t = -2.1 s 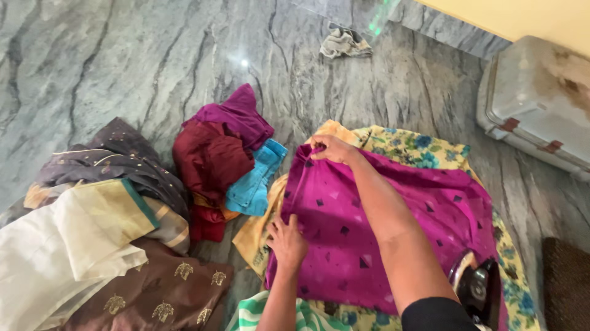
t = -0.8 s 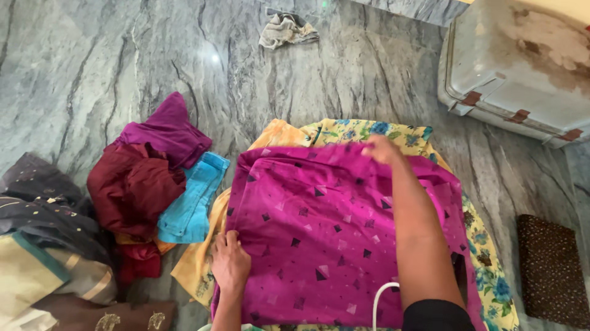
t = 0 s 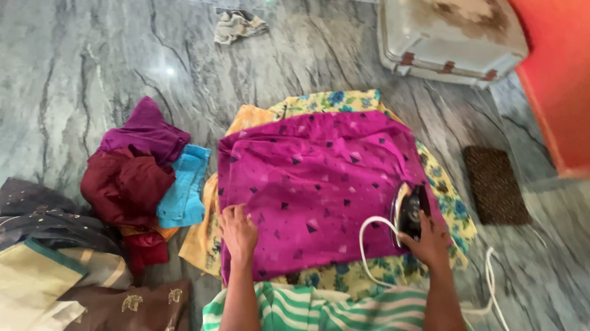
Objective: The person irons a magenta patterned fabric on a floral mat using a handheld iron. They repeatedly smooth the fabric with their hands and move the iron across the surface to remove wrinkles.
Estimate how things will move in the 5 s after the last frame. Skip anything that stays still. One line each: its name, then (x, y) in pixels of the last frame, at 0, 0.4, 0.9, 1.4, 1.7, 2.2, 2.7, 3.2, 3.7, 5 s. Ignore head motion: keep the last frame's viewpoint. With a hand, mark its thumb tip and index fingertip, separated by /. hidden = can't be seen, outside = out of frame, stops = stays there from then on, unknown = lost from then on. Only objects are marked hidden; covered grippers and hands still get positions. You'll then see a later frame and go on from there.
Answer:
magenta patterned fabric: (323, 193) (339, 192) (339, 192) (339, 192) (339, 192) (339, 192) (339, 192) (339, 192) (339, 192) (310, 201)
black and silver corded iron: (411, 213) (408, 211) (315, 201) (316, 230) (362, 217) (417, 218) (306, 198) (379, 169) (315, 181) (335, 186)
left hand: (250, 217)/(244, 205) (293, 251)/(279, 215) (328, 300)/(343, 280) (296, 260)/(287, 213) (295, 264)/(282, 214) (296, 259)/(274, 210) (294, 256)/(271, 211) (294, 256)/(271, 212) (294, 253)/(270, 211) (285, 231)/(263, 204)
right hand: (399, 235)/(423, 212) (413, 218)/(429, 203) (336, 222)/(340, 202) (331, 253)/(325, 225) (370, 237)/(375, 212) (409, 233)/(431, 208) (314, 215)/(312, 189) (377, 183)/(389, 158) (319, 201)/(321, 169) (422, 131)/(424, 132)

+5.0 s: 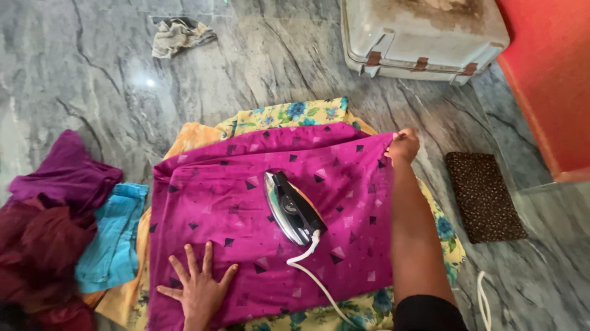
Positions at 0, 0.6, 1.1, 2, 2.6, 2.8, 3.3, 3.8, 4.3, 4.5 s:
magenta patterned fabric: (275, 221) (290, 216) stops
black and silver corded iron: (294, 208) (290, 209) (219, 217) (389, 172) (307, 261) (379, 248) (352, 247) (336, 256) (446, 266) (461, 268)
left hand: (235, 267)/(207, 239) (224, 265)/(202, 243) (214, 267)/(191, 244) (216, 265)/(192, 243) (259, 296)/(242, 247) (259, 296)/(243, 247) (254, 286)/(243, 255) (244, 309)/(240, 282) (205, 294)/(203, 290) (193, 252)/(187, 247)
right hand: (396, 132)/(398, 132) (296, 229)/(294, 202) (223, 243)/(211, 213) (379, 188)/(393, 160) (317, 288)/(308, 258) (373, 273)/(382, 243) (352, 272)/(353, 248) (343, 284)/(340, 258) (431, 274)/(456, 262) (444, 275)/(466, 262)

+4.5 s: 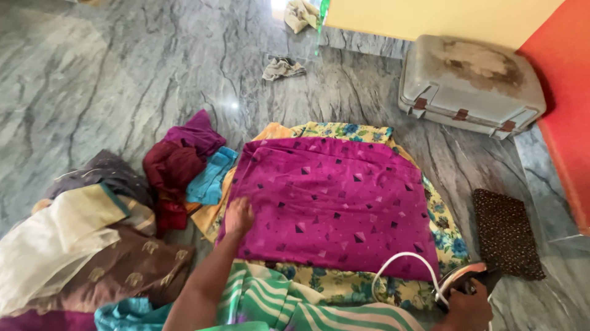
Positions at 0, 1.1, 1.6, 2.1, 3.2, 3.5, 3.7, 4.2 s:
magenta patterned fabric: (332, 202) (326, 206) (332, 211) (331, 215) (328, 207) stops
black and silver corded iron: (468, 282) (469, 294) (467, 312) (465, 295) (470, 289) (471, 304) (464, 305) (464, 308)
left hand: (252, 205)/(249, 201) (266, 233)/(262, 224) (255, 236)/(255, 226) (259, 240)/(261, 230) (258, 259)/(256, 247) (258, 263)/(258, 252) stops
right hand: (451, 284)/(473, 276) (448, 298)/(475, 292) (455, 312)/(486, 314) (463, 328)/(511, 326) (468, 285)/(482, 280) (466, 306)/(481, 303) (459, 314)/(472, 305) outside/(480, 306)

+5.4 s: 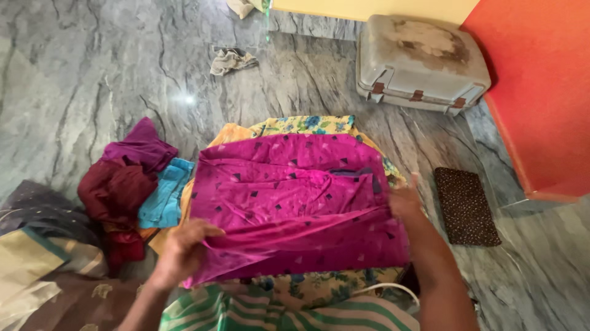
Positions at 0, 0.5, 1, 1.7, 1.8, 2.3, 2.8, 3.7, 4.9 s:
magenta patterned fabric: (293, 204) (297, 208) (289, 199) (291, 197) (291, 198) (289, 197) (285, 191) (317, 192) (298, 209)
left hand: (195, 249)/(218, 233) (191, 139)/(195, 132) (203, 135)/(202, 130) (202, 241)/(185, 227) (200, 240)/(180, 230) (173, 248)/(176, 243) (199, 244)/(194, 248) (142, 201)/(149, 190) (199, 239)/(171, 236)
right hand: (393, 218)/(385, 203) (402, 151)/(404, 143) (374, 147)/(383, 137) (379, 234)/(404, 224) (375, 232)/(407, 222) (395, 234)/(411, 235) (371, 221)/(373, 222) (447, 188)/(497, 183) (296, 260)/(316, 228)

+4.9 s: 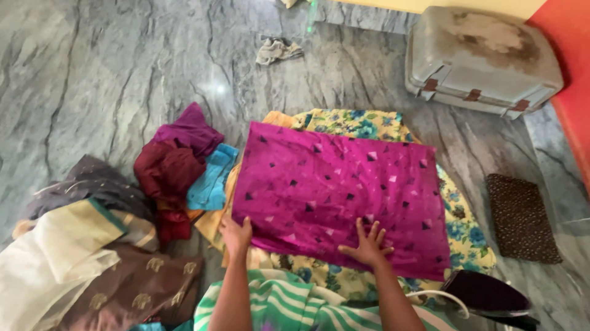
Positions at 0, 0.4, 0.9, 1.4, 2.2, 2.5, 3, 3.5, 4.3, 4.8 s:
magenta patterned fabric: (341, 198) (338, 193) (341, 195) (334, 197) (330, 196) (330, 196) (330, 196) (329, 194) (334, 193) (330, 195)
black and silver corded iron: (489, 298) (489, 298) (489, 298) (489, 298) (483, 298) (402, 235) (295, 225) (296, 231) (256, 211) (250, 210)
left hand: (248, 217)/(223, 210) (242, 216)/(230, 207) (240, 218)/(234, 212) (242, 222)/(229, 213) (248, 222)/(236, 209) (260, 222)/(253, 204) (241, 226)/(244, 209) (240, 224)/(243, 218) (240, 226)/(240, 225) (228, 221)/(227, 217)
right hand: (339, 247)/(360, 218) (284, 249)/(296, 227) (335, 249)/(332, 237) (430, 260)/(437, 252) (497, 291)/(504, 289) (410, 227)/(403, 215) (286, 212)/(283, 194) (310, 234)/(314, 215) (254, 217)/(257, 194) (249, 212)/(253, 189)

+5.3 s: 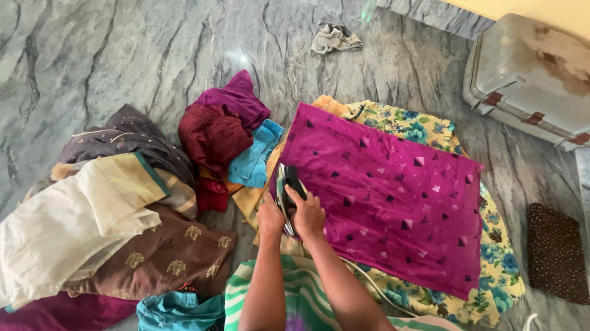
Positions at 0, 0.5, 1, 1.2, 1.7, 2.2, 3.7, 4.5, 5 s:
black and silver corded iron: (289, 197) (294, 153) (318, 168) (322, 181) (359, 221) (434, 252) (410, 240) (445, 263) (386, 227)
left hand: (280, 204)/(268, 195) (275, 203)/(274, 195) (276, 205)/(275, 195) (280, 202)/(281, 201) (299, 229)/(300, 195) (310, 237)/(309, 198) (336, 223)/(337, 210) (329, 235)/(319, 191) (323, 238)/(316, 191)
right hand: (294, 209)/(287, 185) (292, 164)/(294, 139) (316, 179)/(320, 153) (320, 194)/(324, 167) (351, 243)/(364, 215) (417, 265)/(438, 245) outside (459, 267)/(472, 244) (399, 229)/(398, 207)

